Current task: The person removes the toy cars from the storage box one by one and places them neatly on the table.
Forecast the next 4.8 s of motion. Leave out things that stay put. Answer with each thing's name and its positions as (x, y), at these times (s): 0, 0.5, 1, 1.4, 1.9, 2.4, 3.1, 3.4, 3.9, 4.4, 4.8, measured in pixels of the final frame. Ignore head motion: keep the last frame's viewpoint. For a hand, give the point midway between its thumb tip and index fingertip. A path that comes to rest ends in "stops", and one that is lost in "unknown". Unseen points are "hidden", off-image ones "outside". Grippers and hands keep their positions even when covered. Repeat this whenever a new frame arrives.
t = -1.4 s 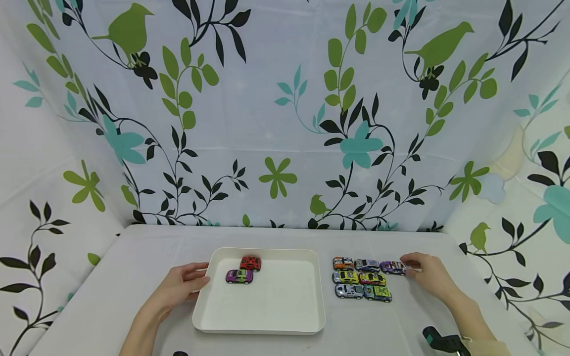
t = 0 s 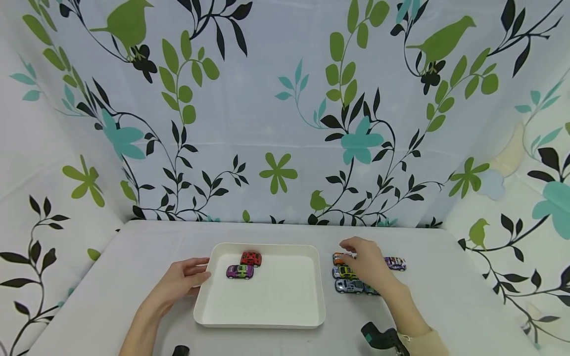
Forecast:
purple and green toy car: (240, 271) (240, 271) (240, 271) (240, 271) (239, 271) (241, 272) (243, 277) (246, 277) (254, 273) (267, 269) (280, 267)
right hand: (335, 250) (296, 250) (257, 260) (246, 269) (242, 271) (244, 275) (249, 278) (251, 277) (258, 272) (270, 269) (282, 267)

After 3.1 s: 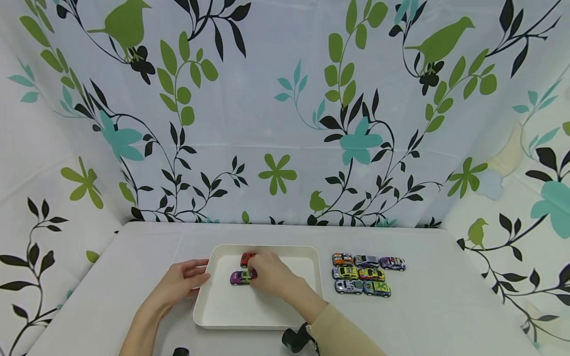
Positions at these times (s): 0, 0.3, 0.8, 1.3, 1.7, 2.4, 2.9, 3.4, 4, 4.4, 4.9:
purple and green toy car: (242, 278) (246, 278) (254, 274) (266, 270) (280, 268) (302, 263) (317, 262) (331, 263) (355, 264) (371, 268) (388, 272)
right hand: (248, 279) (250, 278) (258, 273) (270, 270) (282, 268) (305, 264) (319, 262) (332, 263) (359, 264) (375, 268) (390, 273)

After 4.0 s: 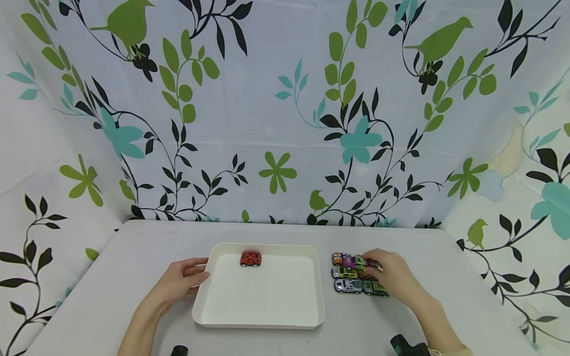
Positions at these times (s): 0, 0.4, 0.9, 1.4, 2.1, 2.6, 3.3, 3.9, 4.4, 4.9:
purple and green toy car: (354, 262) (370, 267) (387, 271) (395, 274) stops
right hand: (358, 263) (375, 267) (390, 272) (400, 275) (400, 278) (400, 277) (378, 267) (321, 257) (276, 258) (249, 259)

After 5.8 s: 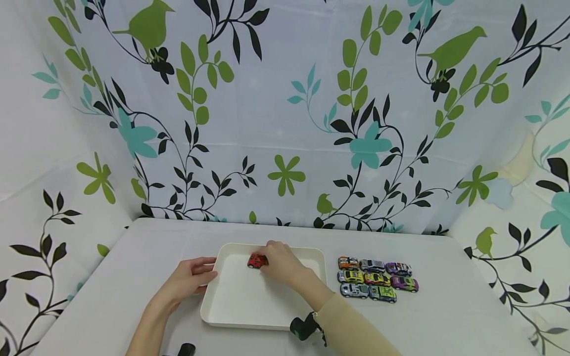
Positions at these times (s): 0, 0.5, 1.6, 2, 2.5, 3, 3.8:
red toy car: (257, 261) (257, 262) (274, 270) (288, 270) (310, 270) (334, 272) (384, 283)
right hand: (255, 260) (256, 261) (274, 270) (288, 270) (309, 271) (333, 272) (385, 281)

